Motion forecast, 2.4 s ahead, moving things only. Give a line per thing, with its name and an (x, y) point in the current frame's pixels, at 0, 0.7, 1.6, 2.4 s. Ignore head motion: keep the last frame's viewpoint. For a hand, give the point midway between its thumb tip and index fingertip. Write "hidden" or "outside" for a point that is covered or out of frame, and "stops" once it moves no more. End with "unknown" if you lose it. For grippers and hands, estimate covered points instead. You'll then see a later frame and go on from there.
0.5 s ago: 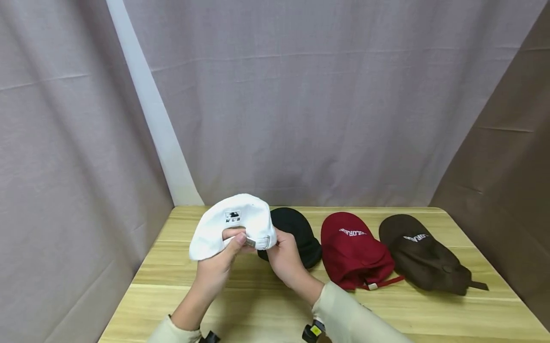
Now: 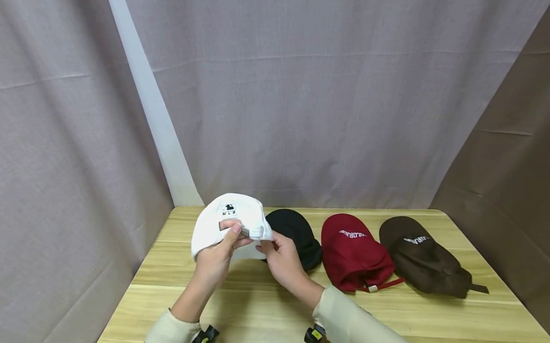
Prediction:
white baseball cap: (230, 225) (238, 262) (246, 261) hidden
left hand: (250, 224) (247, 223) (264, 243) unknown

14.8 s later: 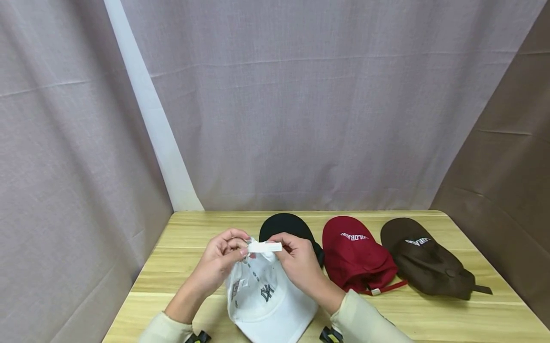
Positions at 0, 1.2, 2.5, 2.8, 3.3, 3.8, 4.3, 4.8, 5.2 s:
left hand: (259, 245) (269, 245) (273, 246) (275, 246) (278, 245) (276, 249) (270, 257) (275, 249) (275, 248)

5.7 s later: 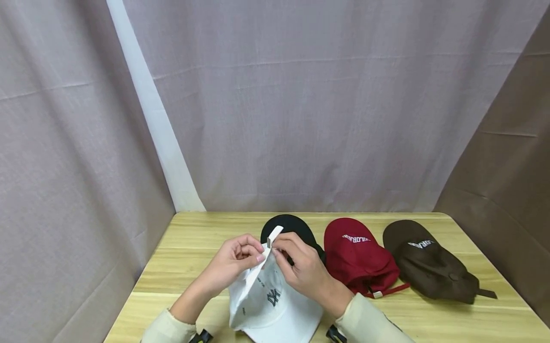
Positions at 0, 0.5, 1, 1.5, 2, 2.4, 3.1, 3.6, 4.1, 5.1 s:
left hand: (273, 254) (271, 260) (268, 263) (273, 257) (275, 253) (273, 257) (266, 266) (254, 259) (253, 256) (266, 262)

